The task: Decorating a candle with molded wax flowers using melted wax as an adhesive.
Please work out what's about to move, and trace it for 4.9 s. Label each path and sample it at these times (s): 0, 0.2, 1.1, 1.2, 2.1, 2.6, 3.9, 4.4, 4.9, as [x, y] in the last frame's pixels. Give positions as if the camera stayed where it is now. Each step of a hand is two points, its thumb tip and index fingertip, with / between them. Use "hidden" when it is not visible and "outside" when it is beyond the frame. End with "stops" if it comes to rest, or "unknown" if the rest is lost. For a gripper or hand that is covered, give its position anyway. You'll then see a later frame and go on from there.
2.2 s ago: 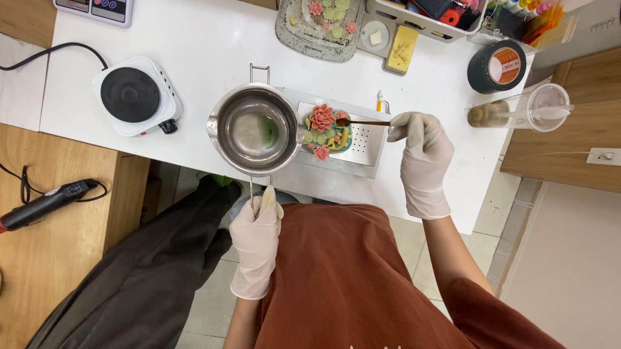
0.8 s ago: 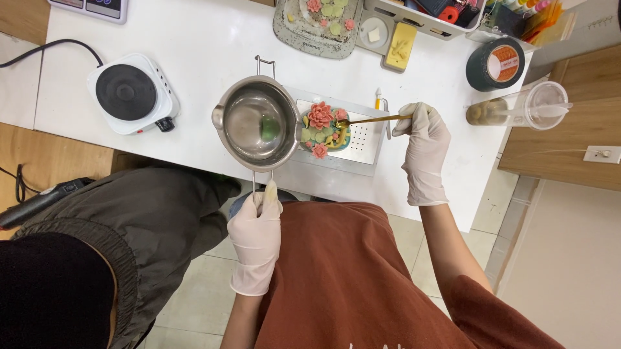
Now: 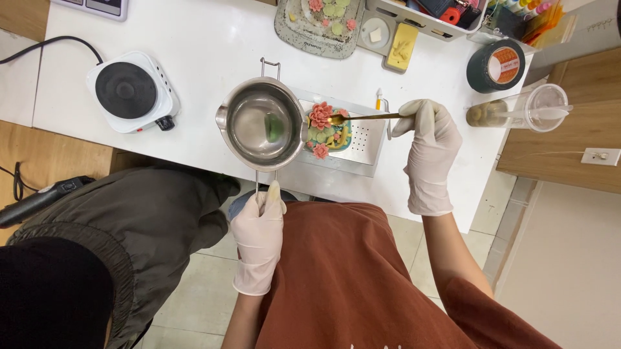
steel melting pot with wire handle: [263, 125] [262, 124] [119, 86] [119, 82] stops
small gold spoon: [363, 117] [303, 131] [146, 90] [145, 85] stops
tiny pink wax bud: [326, 22] [326, 22] [326, 22] [326, 22] outside [360, 95] [328, 114] hidden hidden
left hand: [276, 187]/[280, 211] [275, 186]/[281, 210] [135, 123]/[171, 137] [135, 119]/[171, 133] [121, 115]/[135, 119] [99, 144]/[105, 143] [106, 185]/[105, 176] [113, 177]/[116, 166] [118, 173]/[122, 163]
right hand: [416, 107]/[399, 114] [350, 124]/[334, 127] [343, 23]/[351, 7] [332, 18]/[339, 6] [326, 0]/outside [360, 93]/[362, 82] [340, 119]/[333, 111] [351, 140]/[367, 131] [348, 147]/[362, 132]

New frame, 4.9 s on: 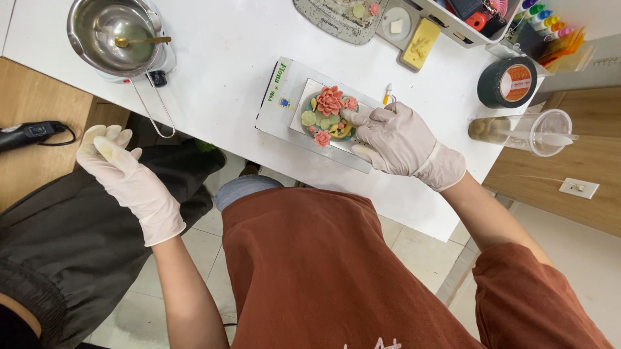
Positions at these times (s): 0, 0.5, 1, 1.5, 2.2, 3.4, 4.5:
perforated metal tray: [346, 141] [346, 141] [346, 141] [346, 141] [346, 141] [343, 128] [337, 133]
left hand: [100, 140]/[105, 129] [100, 141]/[104, 129] [98, 138]/[105, 126] [100, 138]/[106, 125] [127, 128]/[134, 117] [285, 157]/[277, 138] [333, 179]/[314, 148]
right hand: [353, 152]/[369, 139] [350, 152]/[368, 139] [344, 156]/[363, 139] [338, 157]/[366, 136] [398, 134]/[411, 142] [340, 161]/[365, 90] [333, 159]/[394, 110]

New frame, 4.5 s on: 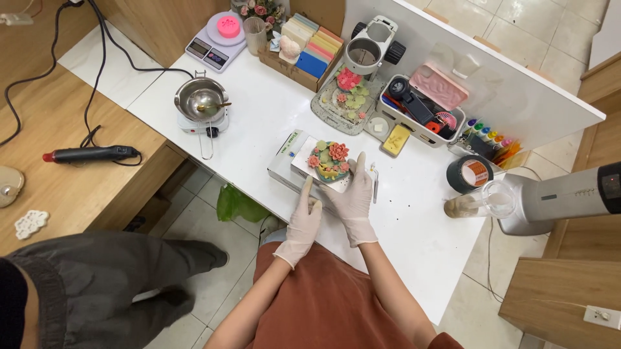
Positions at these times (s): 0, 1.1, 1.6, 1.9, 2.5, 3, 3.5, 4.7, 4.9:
steel melting pot with wire handle: [201, 100] [201, 100] [201, 100] [201, 100] [201, 100] [201, 90] [224, 99] [262, 136] [261, 137]
small gold spoon: [215, 107] [215, 107] [215, 107] [215, 107] [215, 107] [217, 96] [240, 110] [274, 138] [274, 136]
teal candle with wax flowers: [329, 162] [328, 158] [329, 149] [331, 142] [331, 130] stops
perforated metal tray: [330, 177] [338, 175] [340, 165] [341, 157] [341, 141] stops
left hand: [319, 204]/[309, 177] [321, 211]/[298, 171] [335, 226]/[304, 170] [325, 192]/[298, 143] [191, 114]/[186, 126] [211, 106]/[229, 117] [226, 119]/[229, 135] [256, 163]/[254, 179] [256, 163]/[255, 179]
right hand: [321, 186]/[367, 154] [323, 200]/[357, 168] [328, 197]/[357, 163] [330, 189]/[358, 160] [373, 170]/[388, 156] [368, 153]/[383, 134] [270, 163]/[291, 135] [290, 134]/[291, 123] [288, 130]/[289, 118]

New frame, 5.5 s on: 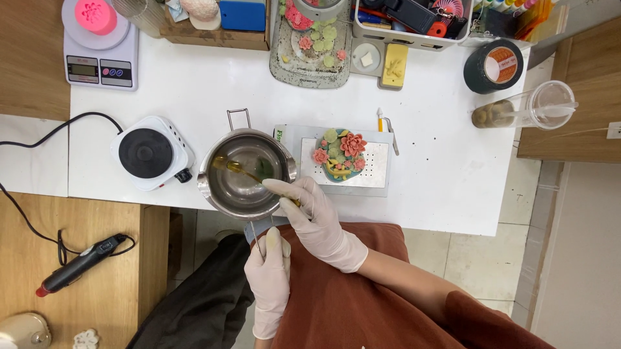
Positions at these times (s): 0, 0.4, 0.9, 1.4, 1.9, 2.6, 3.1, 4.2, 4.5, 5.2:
steel melting pot with wire handle: [246, 174] [238, 173] [235, 172] [237, 169] [243, 161] [263, 132] [285, 144] [290, 142] [285, 138] [275, 138]
small gold spoon: [250, 175] [262, 182] [259, 183] [262, 176] [268, 169] [278, 184] [307, 171] [310, 165] [341, 171] [364, 172]
left hand: [274, 232]/[284, 251] [268, 231]/[278, 252] [264, 231]/[274, 250] [265, 229]/[276, 248] [263, 222]/[272, 241] [261, 200]/[264, 216] [264, 204]/[262, 222] [267, 203]/[265, 214] [265, 199]/[263, 212] [256, 198]/[257, 206]
right hand: [284, 202]/[272, 183] [292, 192]/[277, 179] [294, 191]/[277, 181] [306, 190]/[288, 181] [312, 188]/[294, 180] [304, 219]/[298, 209] [328, 207]/[322, 201] [354, 185]/[337, 182] [387, 199]/[368, 195] [404, 197]/[389, 194]

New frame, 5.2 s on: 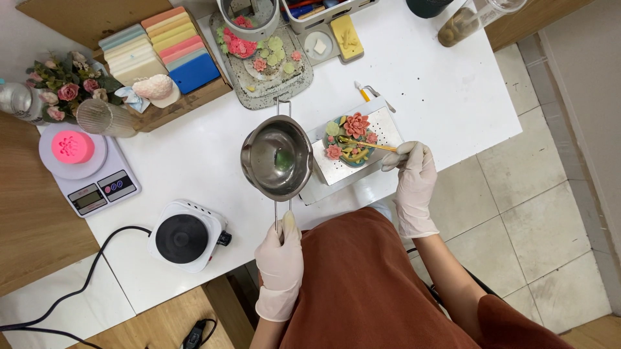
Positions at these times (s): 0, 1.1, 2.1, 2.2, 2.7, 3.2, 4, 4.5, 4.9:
steel melting pot with wire handle: [278, 158] [274, 157] [275, 158] [275, 159] [228, 174] [150, 240] [159, 238] stops
small gold spoon: [371, 144] [369, 142] [373, 142] [379, 146] [252, 187] [168, 233] [179, 229] stops
tiny yellow-green wax piece: [251, 88] [251, 88] [251, 88] [251, 88] [251, 88] [251, 88] [249, 86] [329, 146] [329, 146]
left hand: [291, 219]/[295, 227] [288, 218]/[291, 228] [289, 219]/[295, 231] [287, 218]/[295, 234] [242, 230]/[272, 244] [178, 272]/[212, 267] [154, 305]/[162, 298] [104, 319]/[102, 305] [103, 325]/[102, 301]
right hand: [418, 146]/[402, 151] [416, 140]/[401, 145] [418, 140]/[400, 144] [424, 146]/[402, 150] [279, 204]/[267, 188] [256, 97]/[257, 88] [250, 90]/[257, 80] [338, 148]/[336, 140] [339, 135]/[344, 130]

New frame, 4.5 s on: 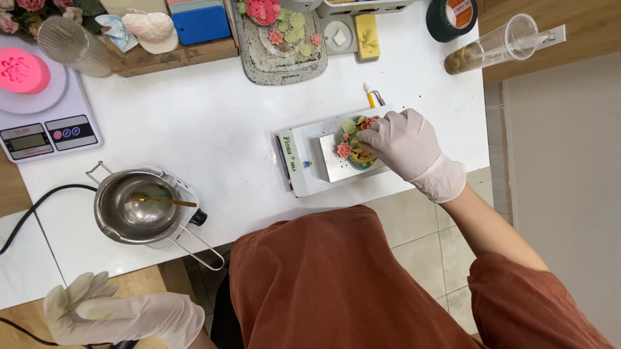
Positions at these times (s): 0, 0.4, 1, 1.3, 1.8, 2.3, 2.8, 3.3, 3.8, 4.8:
left hand: [84, 304]/[74, 287] [89, 312]/[79, 282] [99, 303]/[97, 275] [101, 303]/[99, 277] [346, 159]/[337, 149] [361, 140]/[360, 132] [363, 137]/[361, 132] [360, 138]/[360, 132] [361, 137]/[359, 132] [254, 197]/[247, 179]
right hand: [365, 145]/[364, 136] [367, 132]/[373, 127] [371, 131]/[360, 126] [367, 141]/[366, 127] [410, 143]/[428, 129] [426, 155]/[437, 142] [420, 154]/[431, 140] [421, 154]/[432, 141] [419, 154]/[430, 141] [304, 51]/[315, 38]

